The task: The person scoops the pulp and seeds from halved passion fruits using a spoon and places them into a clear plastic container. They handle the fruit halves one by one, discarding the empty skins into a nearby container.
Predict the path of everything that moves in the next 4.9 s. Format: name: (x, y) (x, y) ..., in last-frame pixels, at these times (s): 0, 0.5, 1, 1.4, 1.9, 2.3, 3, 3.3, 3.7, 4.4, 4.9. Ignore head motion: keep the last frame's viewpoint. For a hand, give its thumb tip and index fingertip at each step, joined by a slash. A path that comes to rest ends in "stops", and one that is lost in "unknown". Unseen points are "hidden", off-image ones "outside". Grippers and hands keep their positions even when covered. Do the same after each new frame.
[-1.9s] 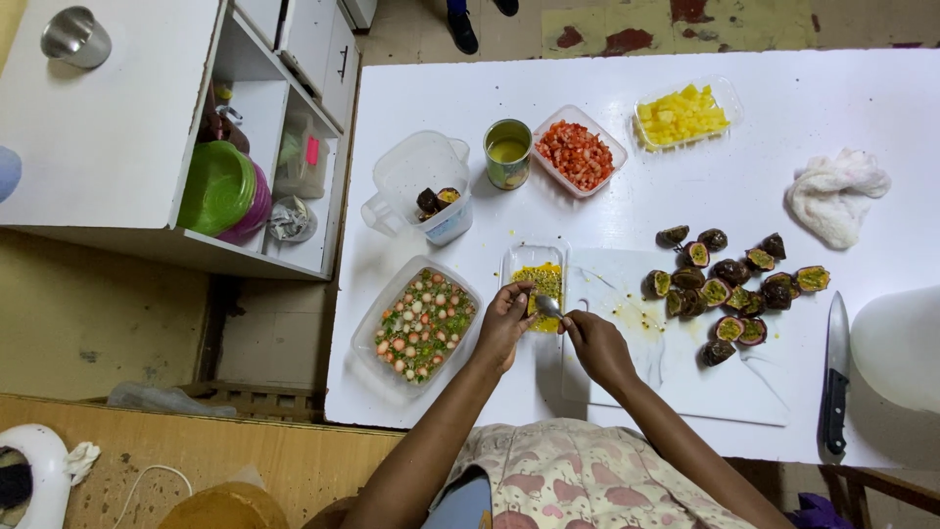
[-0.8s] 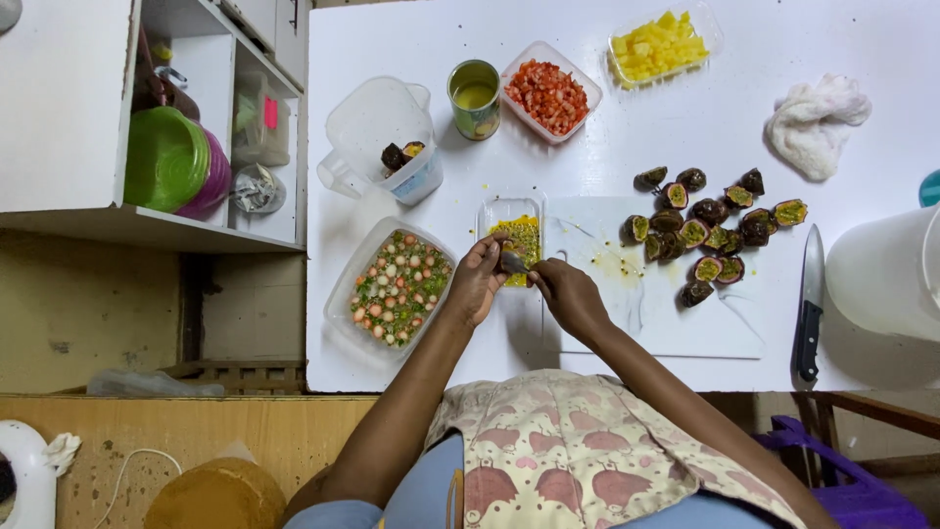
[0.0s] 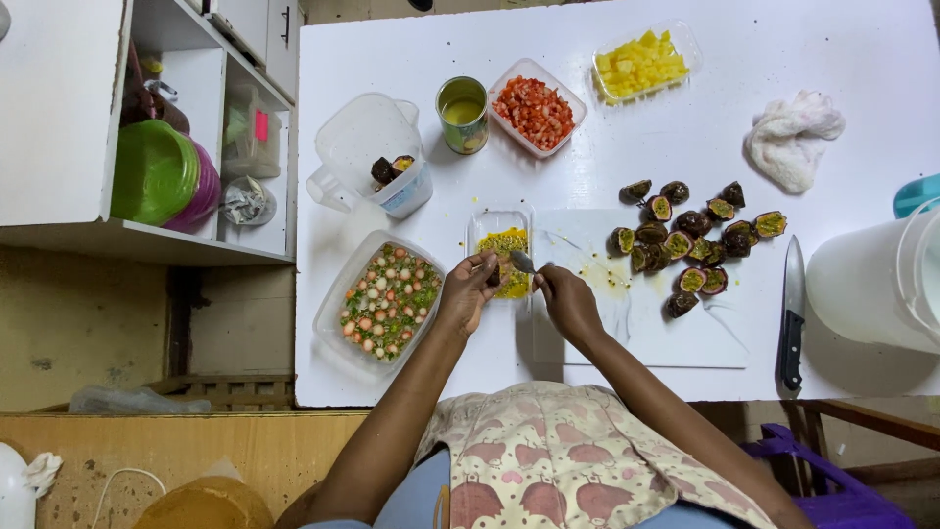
metal spoon: (529, 267) (538, 278) (674, 301) (637, 289) (521, 278) (524, 275) (516, 279) (512, 280) (516, 281) (514, 285) (522, 279)
passion fruit half: (495, 273) (498, 277) (453, 190) (387, 164) stops
passion fruit half: (680, 304) (680, 304) (693, 305) (631, 300) (509, 292) (497, 264) (486, 275) (491, 274) (494, 277) (496, 284) (490, 284)
left hand: (495, 255)/(494, 250) (508, 258)/(502, 254) (466, 195)/(456, 173) (452, 193)/(446, 175) (504, 273)/(514, 263) (484, 254)/(500, 248) (491, 261)/(496, 250) (492, 261)/(499, 248) (495, 262)/(500, 252) (500, 266)/(500, 260) (500, 268)/(495, 260)
right hand: (533, 277)/(530, 290) (553, 284)/(554, 293) (676, 321)/(692, 300) (622, 306)/(646, 287) (527, 289)/(532, 274) (541, 286)/(537, 296) (528, 286)/(532, 301) (525, 283)/(528, 302) (528, 286)/(531, 303) (532, 291)/(532, 306) (538, 288)/(537, 303)

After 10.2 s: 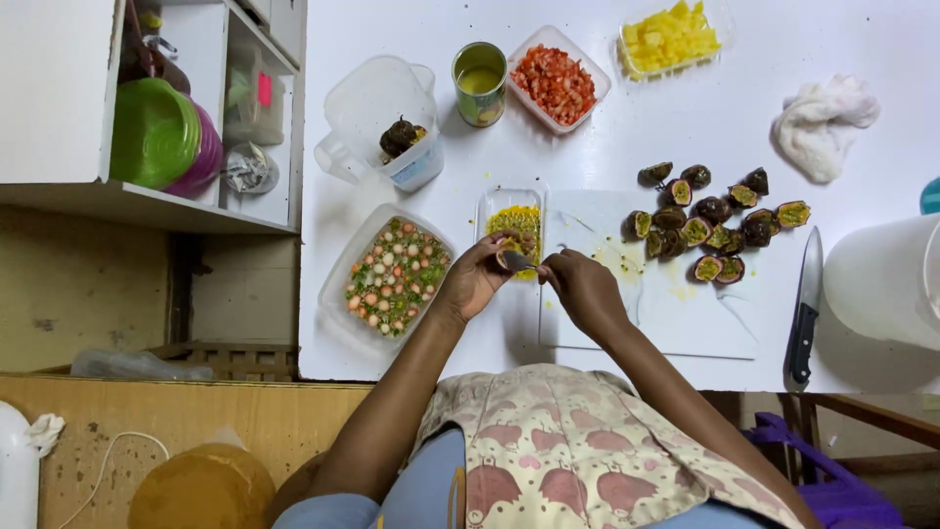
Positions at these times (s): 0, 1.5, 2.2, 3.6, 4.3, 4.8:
metal spoon: (524, 264) (663, 260) (531, 254) (523, 264) (524, 253) (530, 256)
passion fruit half: (504, 260) (407, 138) hidden hidden hidden hidden
passion fruit half: (707, 269) (676, 274) (509, 255) (507, 252) (502, 248) (504, 259)
left hand: (500, 249)/(514, 233) (465, 175)/(463, 156) (503, 238)/(514, 232) (501, 235)/(507, 230) (501, 232)/(509, 227) (510, 238)/(505, 238)
right hand: (541, 271)/(544, 285) (649, 283)/(676, 262) (546, 258)/(547, 276) (530, 272)/(529, 284) (535, 262)/(537, 279) (542, 264)/(542, 280)

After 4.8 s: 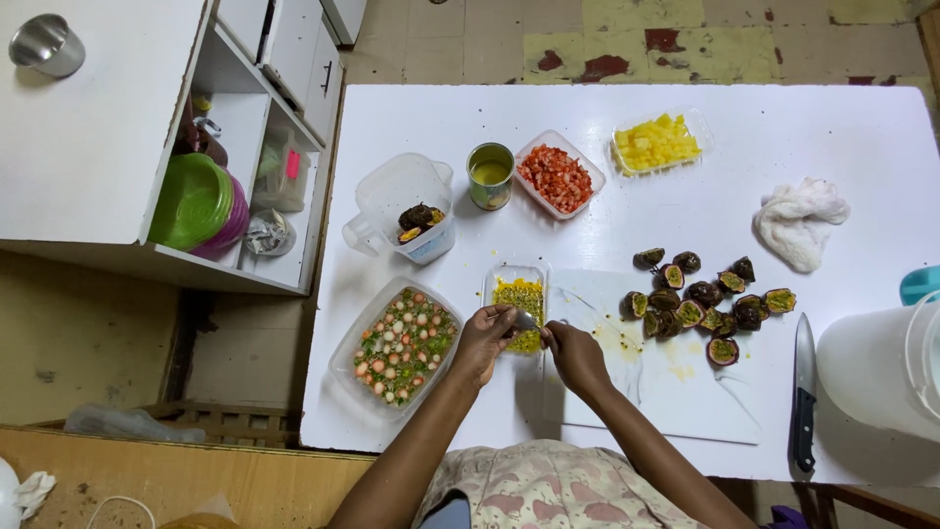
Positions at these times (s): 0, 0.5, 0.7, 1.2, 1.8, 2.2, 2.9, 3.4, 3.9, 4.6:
metal spoon: (532, 325) (537, 321) (530, 326) (534, 326) (532, 325) (534, 323) (601, 284) (600, 306) (686, 322) (670, 359)
passion fruit half: (507, 326) (505, 328) (506, 328) (508, 329) (508, 331) (507, 330) (493, 296) (431, 221) (410, 235) hidden
left hand: (513, 307)/(508, 306) (515, 310)/(504, 310) (516, 313)/(505, 310) (516, 313)/(510, 306) (519, 322)/(511, 309) (520, 319)/(511, 306) (510, 300)/(504, 274) (451, 227)/(434, 190) (545, 360)/(523, 325) (623, 322)/(633, 296)
right hand: (543, 333)/(542, 348) (549, 332)/(545, 346) (544, 335)/(541, 350) (544, 336)/(541, 349) (546, 336)/(542, 349) (546, 335)/(545, 349) (594, 306)/(569, 302) (610, 334)/(608, 312) (702, 290)/(673, 283) (673, 375)/(645, 375)

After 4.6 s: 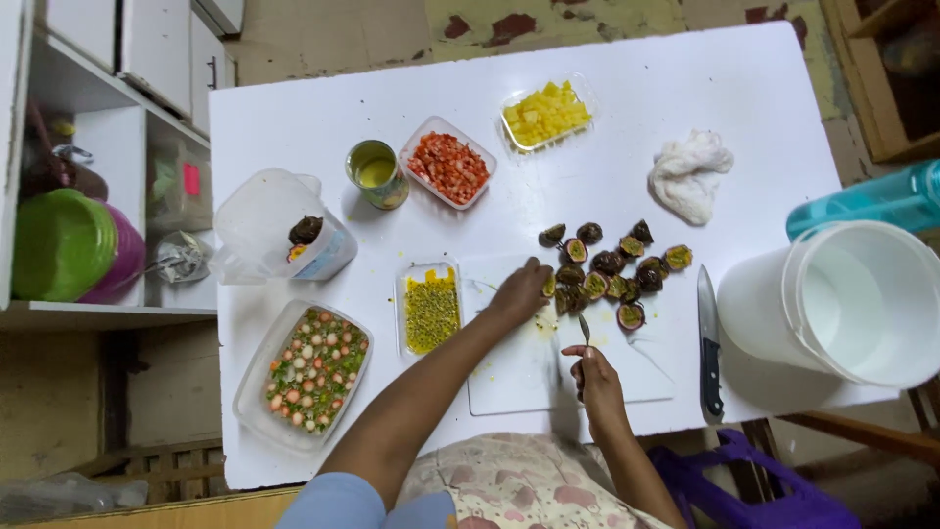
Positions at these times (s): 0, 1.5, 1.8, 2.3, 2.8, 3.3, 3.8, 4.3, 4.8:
metal spoon: (585, 335) (442, 328) (444, 331) (444, 337) (442, 336) (444, 335) (442, 341) (449, 335) (449, 328)
passion fruit half: (545, 282) (413, 328) (419, 328) (420, 332) (424, 333) (422, 332) (426, 337) (427, 335) (421, 329)
left hand: (544, 301)/(550, 275) (410, 316)/(424, 311) (415, 315)/(427, 310) (416, 316)/(428, 311) (420, 319)/(433, 315) (418, 319)/(430, 314) (423, 322)/(434, 317) (432, 325)/(439, 315) (411, 313)/(427, 303)
right hand: (589, 350)/(564, 353) (455, 336)/(457, 339) (455, 337)/(458, 340) (454, 341)/(457, 344) (456, 344)/(455, 344) (460, 346)/(459, 345) (456, 347)/(457, 348) (463, 342)/(466, 346) (464, 332)/(467, 336)

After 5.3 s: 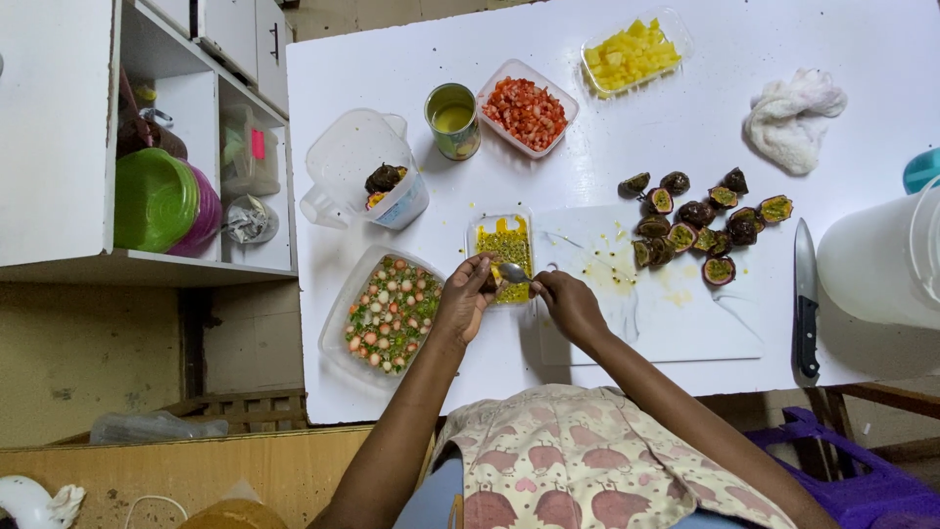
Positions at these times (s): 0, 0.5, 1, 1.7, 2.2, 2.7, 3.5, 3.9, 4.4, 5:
metal spoon: (520, 276) (519, 273) (525, 277) (651, 254) (674, 246) (653, 251) (601, 261) (542, 272) (525, 278) (513, 273)
passion fruit half: (488, 278) (488, 282) (495, 288) (405, 198) (378, 180) hidden hidden hidden hidden hidden
passion fruit half: (642, 254) (642, 254) (642, 254) (642, 254) (642, 254) (632, 260) (560, 283) (511, 269) (506, 270) (494, 265)
passion fruit half with stem: (660, 251) (660, 251) (660, 251) (660, 251) (660, 251) (650, 259) (585, 258) stops
left hand: (489, 261)/(493, 254) (491, 263)/(490, 258) (504, 270)/(498, 262) (428, 196)/(413, 179) (502, 228)/(505, 210) (618, 297)/(613, 290) (551, 265)/(553, 268) (501, 252)/(516, 242) (498, 253)/(511, 247) (488, 252)/(502, 252)
right hand: (535, 284)/(533, 290) (534, 283)/(531, 294) (537, 283)/(536, 295) (659, 266)/(657, 259) (665, 269)/(683, 242) (637, 274)/(661, 244) (602, 278)/(597, 275) (553, 278)/(551, 275) (533, 284)/(519, 296) (522, 278)/(520, 284)

